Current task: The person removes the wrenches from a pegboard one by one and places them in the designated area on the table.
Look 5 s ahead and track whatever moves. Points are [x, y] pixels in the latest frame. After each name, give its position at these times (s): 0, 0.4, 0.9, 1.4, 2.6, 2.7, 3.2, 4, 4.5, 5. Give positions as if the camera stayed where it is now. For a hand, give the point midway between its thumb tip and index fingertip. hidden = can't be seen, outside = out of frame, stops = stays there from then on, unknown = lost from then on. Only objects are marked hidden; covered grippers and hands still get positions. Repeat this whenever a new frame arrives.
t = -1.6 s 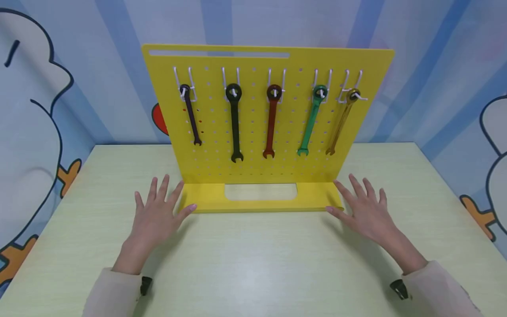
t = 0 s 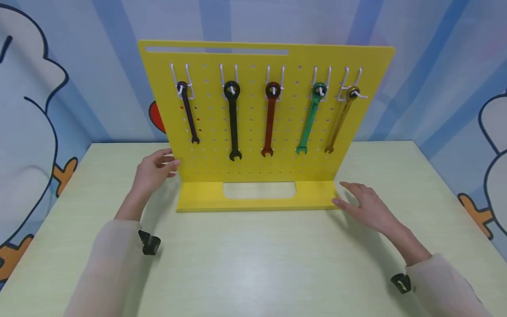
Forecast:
gold wrench: [341, 121] [341, 121] [341, 121] [341, 121] [348, 130] [348, 130] [350, 134] [355, 141] [344, 162] [319, 190]
right hand: [331, 189] [332, 185] [333, 158] [336, 130] [338, 134] [339, 135] [341, 138] [344, 145] [333, 162] [311, 187]

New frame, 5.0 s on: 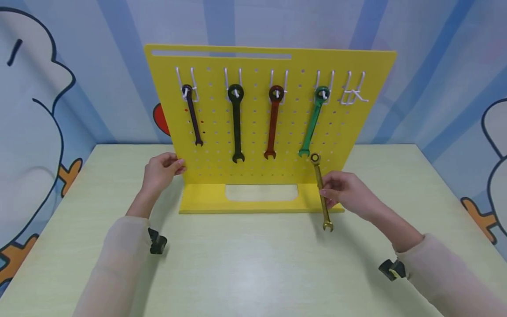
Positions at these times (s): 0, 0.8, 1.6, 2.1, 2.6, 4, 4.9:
gold wrench: [322, 193] [282, 222] [244, 241] [222, 249] [206, 251] [196, 252] [196, 252]
right hand: [314, 189] [278, 214] [243, 232] [224, 239] [209, 241] [208, 237] [225, 222]

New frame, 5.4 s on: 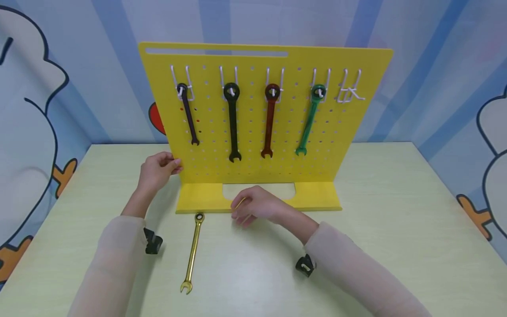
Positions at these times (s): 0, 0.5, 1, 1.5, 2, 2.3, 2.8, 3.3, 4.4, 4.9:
green wrench: [310, 121] [310, 121] [310, 121] [310, 121] [310, 121] [310, 121] [310, 121] [310, 124] [313, 130] [314, 131]
right hand: [235, 208] [253, 189] [274, 172] [294, 155] [306, 141] [306, 137] [305, 133] [304, 135] [307, 140] [308, 141]

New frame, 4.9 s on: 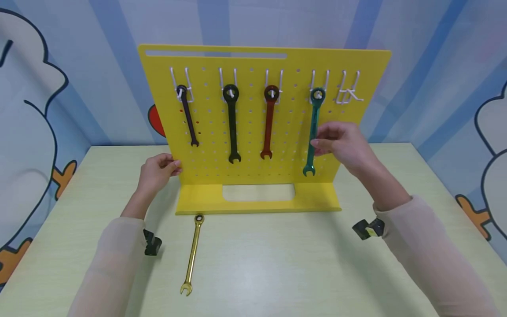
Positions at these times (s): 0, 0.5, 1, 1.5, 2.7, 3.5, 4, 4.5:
green wrench: [313, 132] [314, 133] [315, 135] [310, 139] [278, 179] [253, 210] [241, 225] [228, 240]
right hand: [308, 142] [309, 144] [309, 146] [305, 149] [275, 181] [253, 206] [242, 220] [229, 234]

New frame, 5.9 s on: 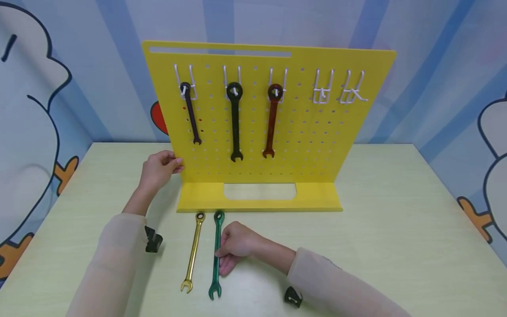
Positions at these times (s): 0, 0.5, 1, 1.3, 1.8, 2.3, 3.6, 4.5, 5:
right hand: [220, 247] [220, 244] [223, 239] [226, 232] [231, 219] [241, 196] [274, 141] [271, 134] [271, 135]

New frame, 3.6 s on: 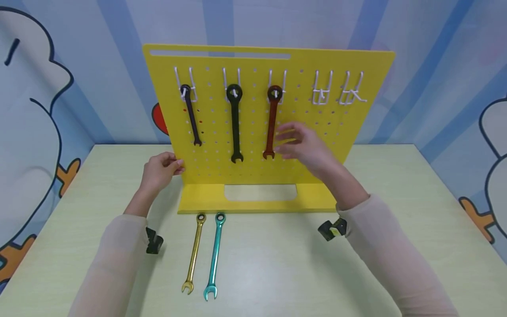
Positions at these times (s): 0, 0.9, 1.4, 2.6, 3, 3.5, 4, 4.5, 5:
red wrench: [272, 122] [271, 126] [272, 130] [274, 134] [276, 135] [276, 139] [271, 149] [265, 176] [261, 203]
right hand: [274, 142] [271, 135] [271, 136] [272, 140] [273, 141] [273, 146] [270, 155] [263, 177] [258, 197]

